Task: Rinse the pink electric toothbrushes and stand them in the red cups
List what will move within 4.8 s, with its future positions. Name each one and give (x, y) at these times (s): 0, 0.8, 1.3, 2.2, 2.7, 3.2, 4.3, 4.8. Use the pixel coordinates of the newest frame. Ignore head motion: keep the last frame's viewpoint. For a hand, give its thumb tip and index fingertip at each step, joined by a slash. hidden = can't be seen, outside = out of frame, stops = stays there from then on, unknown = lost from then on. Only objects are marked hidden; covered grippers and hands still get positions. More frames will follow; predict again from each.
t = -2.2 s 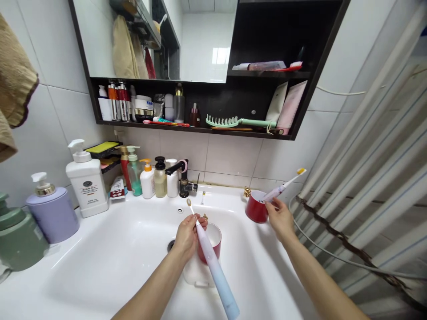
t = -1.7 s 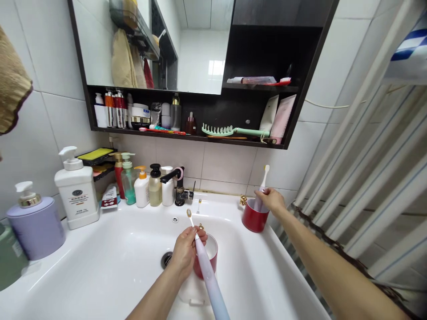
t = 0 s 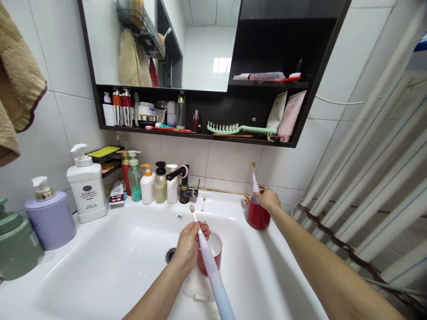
pink-and-blue electric toothbrush: (215, 276) (215, 279) (212, 276) (211, 275) (210, 262) (207, 273) (221, 271) (223, 263)
white toothbrush head: (193, 213) (194, 214) (192, 212) (187, 210) (185, 207) (187, 210) (205, 198) (219, 200)
white toothbrush head with yellow bristles: (254, 170) (265, 172) (251, 170) (264, 171) stops
left hand: (202, 223)/(203, 226) (201, 223)/(203, 226) (199, 220)/(200, 224) (194, 218)/(195, 220) (195, 218)/(195, 220) (193, 219)/(194, 221) (209, 194)/(212, 195) (217, 202)/(215, 201)
right hand: (257, 192)/(259, 190) (258, 200)/(261, 201) (249, 196)/(256, 202) unknown

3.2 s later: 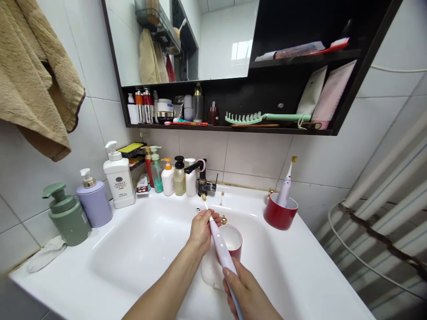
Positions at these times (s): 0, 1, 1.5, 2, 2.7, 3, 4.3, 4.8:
pink-and-blue electric toothbrush: (226, 264) (241, 264) (243, 257) (245, 250) (232, 265) (233, 268) (233, 218) (246, 203)
red cup with gold ornament: (230, 244) (230, 244) (230, 244) (230, 244) (230, 244) (230, 244) (230, 253) (246, 223)
white toothbrush head: (206, 203) (223, 191) (238, 195) (231, 200) stops
white toothbrush head: (222, 198) hidden hidden (223, 194) (208, 203) (212, 201) (232, 172) (248, 169)
left hand: (212, 211)/(213, 213) (227, 188)/(231, 189) (237, 197)/(235, 196) (225, 203)/(226, 203) (215, 207)/(211, 212) (219, 209)/(218, 213) (222, 256)/(228, 252) (242, 222)/(246, 221)
right hand: (223, 264)/(222, 275) (240, 255)/(234, 255) unknown

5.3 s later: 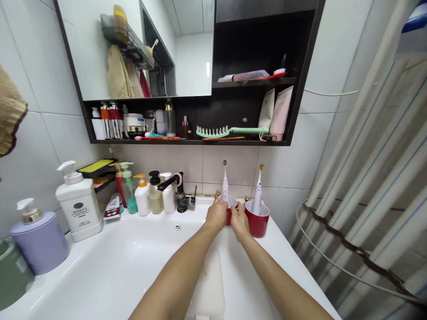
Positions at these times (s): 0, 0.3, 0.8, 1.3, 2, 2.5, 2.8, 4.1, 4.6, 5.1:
pink patterned electric toothbrush: (258, 200) (258, 200) (258, 200) (258, 200) (233, 236) (204, 250) (194, 239) (189, 289) (202, 265) (199, 272)
red cup with gold ornament: (257, 219) (257, 219) (257, 219) (250, 220) (231, 262) (205, 275) (207, 267) stops
white toothbrush head: (210, 212) (210, 212) (210, 212) (210, 212) (210, 212) (210, 212) (210, 212) (210, 212) (210, 212) (196, 213)
white toothbrush head with yellow bristles: (261, 172) (261, 172) (261, 172) (261, 172) (236, 194) (202, 208) (162, 196) (166, 214) (201, 206) (199, 209)
left hand: (225, 208)/(228, 210) (224, 209)/(227, 201) (232, 221)/(210, 186) (196, 216)/(212, 249) (222, 237)/(218, 225) (199, 235)/(201, 231) (172, 221)/(174, 218) (168, 222)/(171, 221) (200, 215)/(200, 217) (209, 215)/(208, 215)
right hand: (232, 206)/(233, 202) (230, 210)/(235, 202) (230, 216)/(242, 189) (247, 209)/(245, 222) (228, 271)/(232, 272) (202, 283)/(202, 285) (205, 271)/(206, 252) (186, 307)/(188, 313) (199, 278)/(198, 288) unknown

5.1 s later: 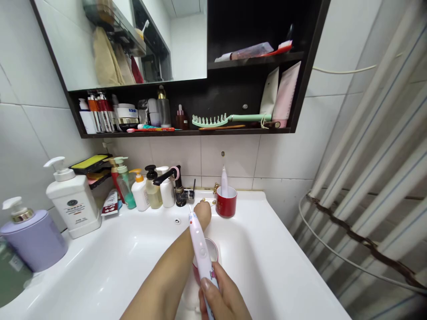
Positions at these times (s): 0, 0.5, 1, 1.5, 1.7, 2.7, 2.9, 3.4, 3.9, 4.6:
pink patterned electric toothbrush: (192, 272) (189, 281) (188, 281) (190, 284) (192, 282) (195, 292) (195, 294) (195, 296) (205, 228) (251, 217)
red cup with gold ornament: (207, 260) (207, 260) (207, 260) (207, 260) (207, 260) (207, 260) (207, 260) (207, 260) (207, 271) (257, 247)
white toothbrush head: (194, 207) (173, 210) (171, 210) (173, 208) (176, 208) (181, 209) (181, 209) (183, 208) (214, 179) (253, 176)
left hand: (209, 208)/(207, 209) (179, 217)/(178, 221) (177, 213)/(176, 219) (179, 215)/(177, 222) (182, 216)/(183, 223) (189, 220)/(192, 230) (190, 220)/(191, 230) (191, 222)/(193, 231) (194, 266)/(198, 256) (253, 255)/(260, 258)

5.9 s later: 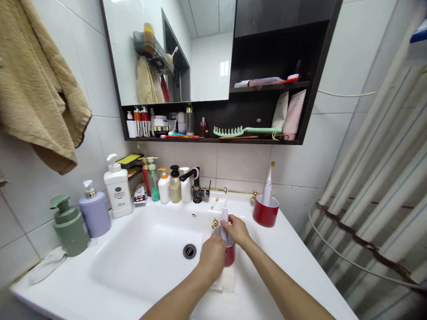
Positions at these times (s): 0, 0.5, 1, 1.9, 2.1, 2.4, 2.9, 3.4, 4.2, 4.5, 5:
pink-and-blue electric toothbrush: (225, 228) (235, 267) (225, 262) (229, 252) (225, 252) (226, 248) (229, 266) (225, 268) stops
white toothbrush head: (225, 196) (215, 207) (207, 208) (217, 199) (228, 200) (225, 203) stops
white toothbrush head with yellow bristles: (215, 203) (215, 203) (215, 203) (215, 203) (216, 200) (218, 198) (205, 206) (206, 207) (206, 206) (210, 205) (211, 206)
left hand: (224, 251)/(228, 252) (219, 216)/(224, 218) (212, 216)/(213, 219) (222, 204)/(218, 203) (228, 205)/(222, 202) (221, 203)/(219, 203) (212, 212)/(211, 215) (212, 214)/(210, 219) (213, 214)/(215, 221) (215, 214)/(217, 221) (216, 214)/(219, 221)
right hand: (223, 217)/(224, 219) (226, 234)/(223, 245) (217, 244)/(217, 255) (224, 241)/(223, 251) (222, 242)/(220, 253) (224, 241)/(221, 252) (222, 246)/(221, 254) (217, 249)/(217, 258) (216, 250)/(215, 253) (217, 247)/(215, 252) (217, 245)/(216, 252)

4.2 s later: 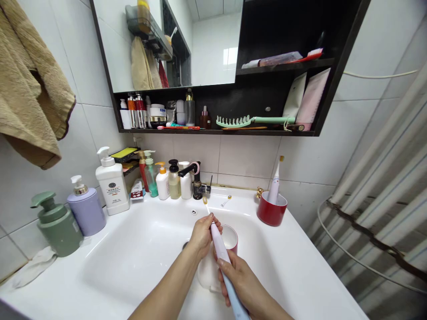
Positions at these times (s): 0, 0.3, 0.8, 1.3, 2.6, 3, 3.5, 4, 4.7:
pink-and-blue electric toothbrush: (226, 270) (227, 270) (226, 272) (227, 272) (229, 267) (225, 265) (257, 254) (264, 269) (259, 262)
white toothbrush head with yellow bristles: (207, 205) (210, 204) (212, 204) (212, 203) (207, 200) (207, 200) (270, 189) (294, 205) (292, 205)
left hand: (215, 214)/(217, 222) (217, 214)/(219, 222) (218, 214)/(221, 222) (219, 214)/(221, 222) (215, 209)/(216, 210) (216, 207)/(218, 212) (260, 256)/(259, 248) (273, 279)/(268, 274) (269, 274)/(265, 267)
right hand: (218, 256)/(216, 259) (219, 253)/(217, 258) (219, 251)/(218, 258) (217, 255)/(216, 253) (225, 247)/(214, 250) (217, 255)/(213, 254) (264, 223)/(254, 218) (279, 217)/(272, 221) (274, 217)/(267, 221)

